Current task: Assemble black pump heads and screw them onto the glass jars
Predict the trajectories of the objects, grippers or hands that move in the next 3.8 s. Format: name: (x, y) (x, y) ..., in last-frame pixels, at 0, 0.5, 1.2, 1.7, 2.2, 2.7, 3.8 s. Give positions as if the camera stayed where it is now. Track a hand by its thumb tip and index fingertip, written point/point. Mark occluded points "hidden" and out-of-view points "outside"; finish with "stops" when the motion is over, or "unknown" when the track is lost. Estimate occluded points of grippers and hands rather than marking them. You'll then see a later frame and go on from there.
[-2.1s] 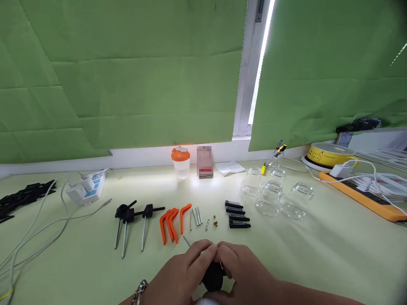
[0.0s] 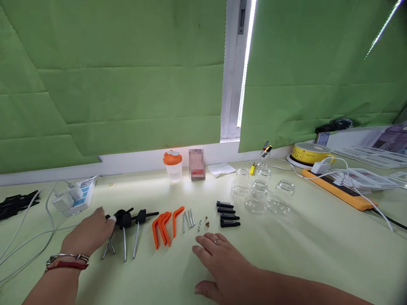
black pump head with metal tube: (110, 220) (103, 228) (103, 228) (103, 228) (114, 226) (133, 220) (150, 214)
black pump head with metal tube: (141, 218) (141, 218) (141, 218) (149, 219) (158, 215) (173, 209) (187, 207)
orange plastic lever: (155, 229) (155, 229) (155, 229) (155, 229) (162, 228) (177, 222) (189, 220)
orange plastic lever: (160, 225) (160, 225) (160, 225) (160, 225) (166, 227) (180, 221) (192, 219)
orange plastic lever: (163, 226) (163, 226) (163, 226) (163, 226) (169, 226) (183, 221) (195, 219)
orange plastic lever: (175, 216) (175, 216) (175, 216) (175, 216) (175, 216) (190, 213) (203, 212)
left hand: (113, 217)/(109, 219) (140, 243)/(139, 216) (143, 227)/(143, 209) (147, 224)/(153, 208) (157, 220)/(162, 205) (172, 214)/(176, 200) (186, 213)/(189, 198)
right hand: (198, 294)/(192, 254) (226, 275)/(220, 232) (213, 226)/(211, 209) (213, 227)/(213, 206) (214, 228)/(213, 207) (216, 230)/(215, 207) (219, 229)/(217, 206)

